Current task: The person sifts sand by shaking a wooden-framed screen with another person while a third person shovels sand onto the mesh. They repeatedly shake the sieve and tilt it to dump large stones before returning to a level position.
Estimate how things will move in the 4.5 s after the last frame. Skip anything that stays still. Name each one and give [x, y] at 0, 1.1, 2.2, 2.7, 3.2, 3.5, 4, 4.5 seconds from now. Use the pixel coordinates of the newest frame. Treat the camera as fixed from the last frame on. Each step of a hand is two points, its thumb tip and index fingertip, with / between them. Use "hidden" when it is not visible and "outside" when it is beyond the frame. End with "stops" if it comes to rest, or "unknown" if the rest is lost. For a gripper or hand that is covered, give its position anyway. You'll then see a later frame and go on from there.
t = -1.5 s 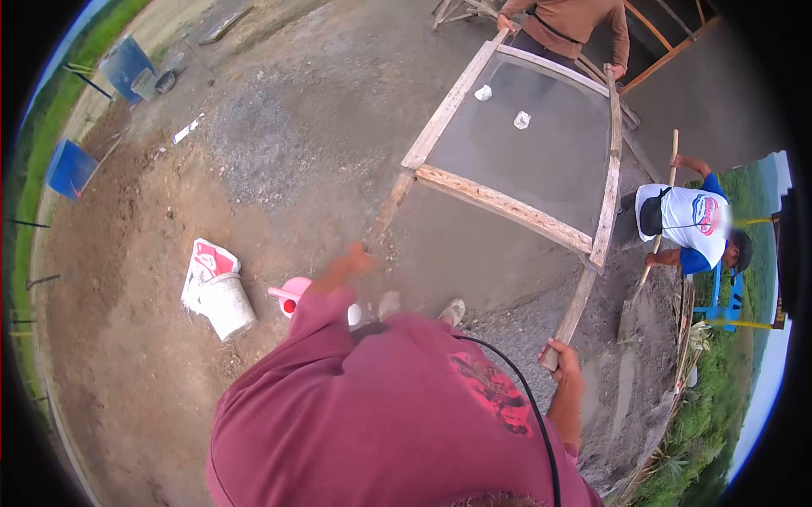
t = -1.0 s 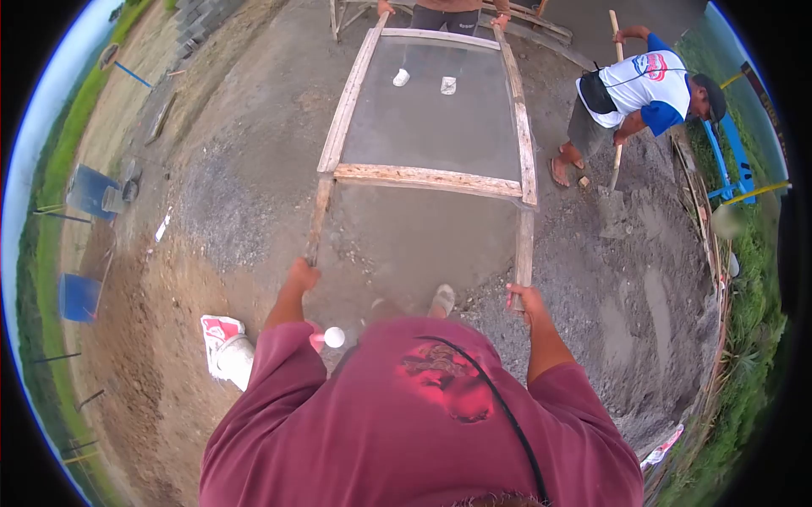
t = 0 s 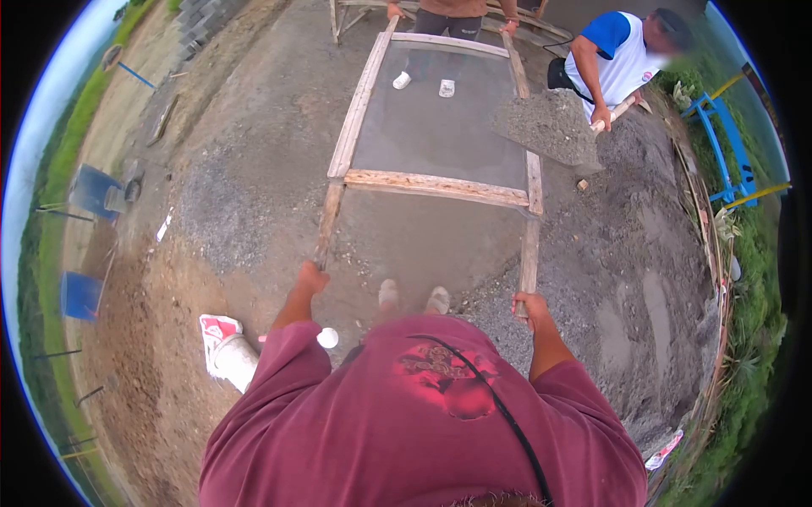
wooden-framed mesh sieve: [440, 114] [425, 144] [411, 112] [415, 106] [407, 103] [405, 76] [399, 124] [391, 87]
left hand: [325, 275]/[313, 271] [321, 344]/[311, 338] [305, 293]/[300, 291] [309, 288]/[300, 289] [297, 276]/[293, 276] [297, 243]/[290, 242] [304, 322]/[296, 320] [298, 261]/[293, 260]
right hand: [516, 296]/[516, 298] [504, 355]/[507, 355] [494, 306]/[495, 307] [500, 304]/[501, 306] [490, 295]/[491, 296] [504, 256]/[505, 256] [483, 334]/[487, 338] [500, 276]/[501, 275]

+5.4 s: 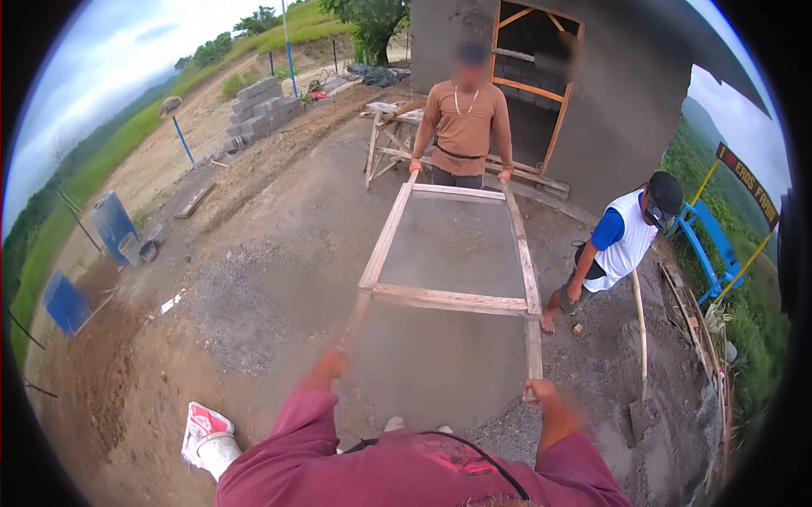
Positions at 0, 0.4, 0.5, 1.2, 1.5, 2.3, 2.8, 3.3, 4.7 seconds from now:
wooden-framed mesh sieve: [453, 242] [451, 287] [451, 277] [450, 286] [450, 265] [456, 282] [472, 231] [465, 270] [441, 235]
left hand: [347, 370]/[341, 370] [339, 442]/[331, 439] [339, 427]/[331, 426] [336, 446]/[326, 442] [343, 407]/[335, 407] [344, 448]/[333, 447] [365, 361]/[359, 361] [355, 423]/[346, 421] [330, 360]/[324, 358]
right hand: [525, 390]/[525, 390] [506, 468]/[512, 470] [508, 448]/[512, 449] [505, 470]/[511, 473] [512, 425]/[513, 426] [512, 464]/[517, 464] [546, 368]/[546, 367] [525, 435]/[526, 436] [503, 384]/[505, 384]

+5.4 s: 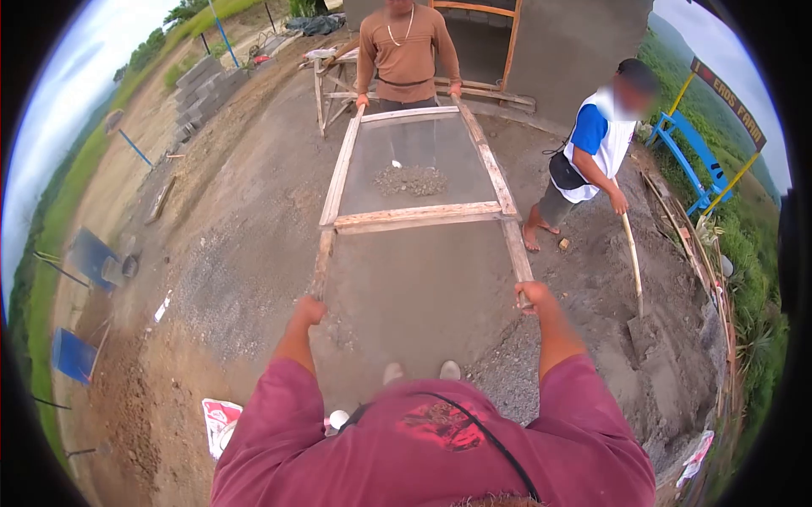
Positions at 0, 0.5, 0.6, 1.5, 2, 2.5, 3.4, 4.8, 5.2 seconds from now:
wooden-framed mesh sieve: [415, 161] [427, 226] [427, 228] [422, 233] [392, 172] [422, 229] [429, 194] [356, 212] [395, 201]
left hand: [322, 312]/[317, 313] [355, 428]/[339, 422] [357, 432]/[340, 426] [343, 433]/[331, 430] [311, 314]/[309, 317] [336, 419]/[330, 415] [390, 378]/[388, 378] [294, 364]/[291, 365] [316, 355]/[308, 355]
right hand: [517, 294]/[518, 295] [526, 407]/[532, 407] [526, 411]/[532, 409] [517, 415]/[523, 416] [512, 310]/[512, 311] [514, 410]/[518, 408] [574, 347]/[576, 346] [468, 355]/[473, 358] [492, 350]/[495, 352]

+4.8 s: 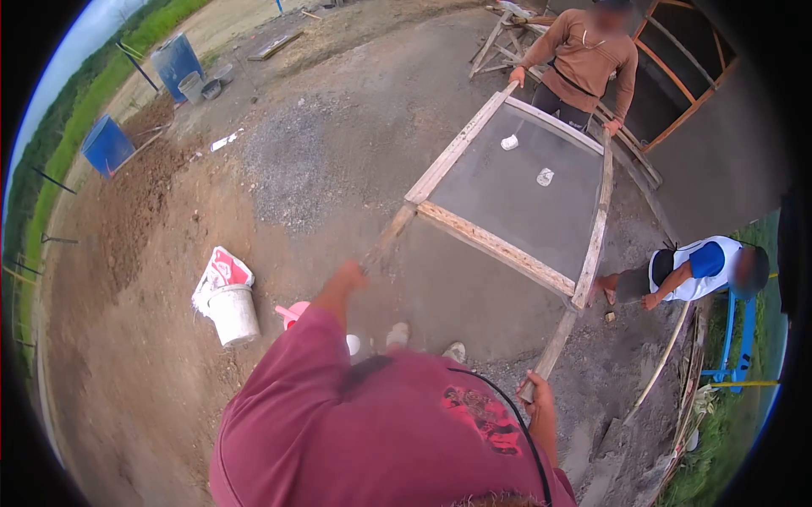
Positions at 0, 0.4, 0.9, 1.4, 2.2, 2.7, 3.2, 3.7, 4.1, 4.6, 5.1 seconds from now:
wooden-framed mesh sieve: [524, 186] [560, 201] [580, 224] [581, 227] [580, 237] [577, 232] [579, 221] [564, 231] [571, 198] [552, 206] [571, 175]
left hand: [361, 281]/[356, 279] [395, 288]/[384, 282] [412, 317]/[403, 313] [405, 318]/[395, 312] [408, 324]/[400, 318] [407, 321]/[398, 315] [411, 312]/[404, 305] [389, 337]/[375, 332] [402, 282]/[392, 282] [372, 304]/[367, 308] [403, 248]/[400, 250]
right hand: [531, 374]/[530, 378] [543, 379]/[541, 381] [555, 402]/[554, 403] [550, 401]/[547, 402] [550, 407]/[548, 408] [550, 405]/[548, 405] [550, 396]/[548, 396] [529, 414]/[529, 414] [546, 385]/[544, 385] [512, 406]/[514, 405] [563, 359]/[561, 360]

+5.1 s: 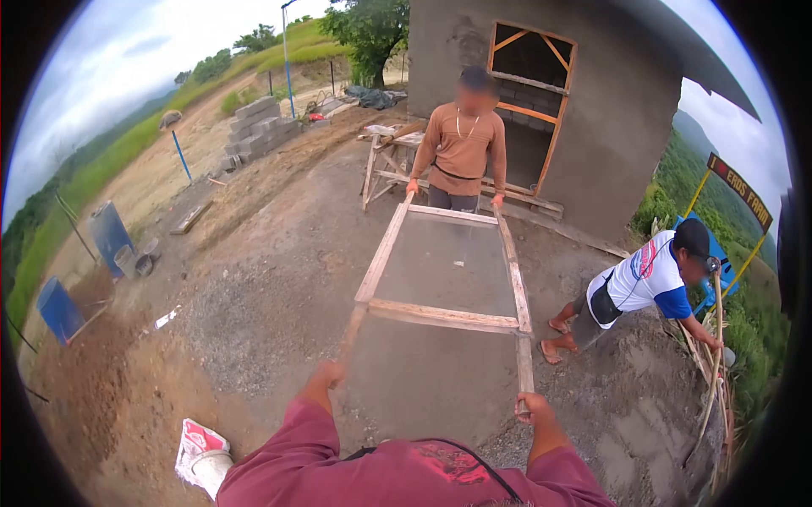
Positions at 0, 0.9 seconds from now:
wooden-framed mesh sieve: [447, 261] [447, 280]
left hand: [340, 376]/[338, 378] [338, 404]/[336, 408]
right hand: [519, 400]/[518, 402] [512, 429]/[512, 431]

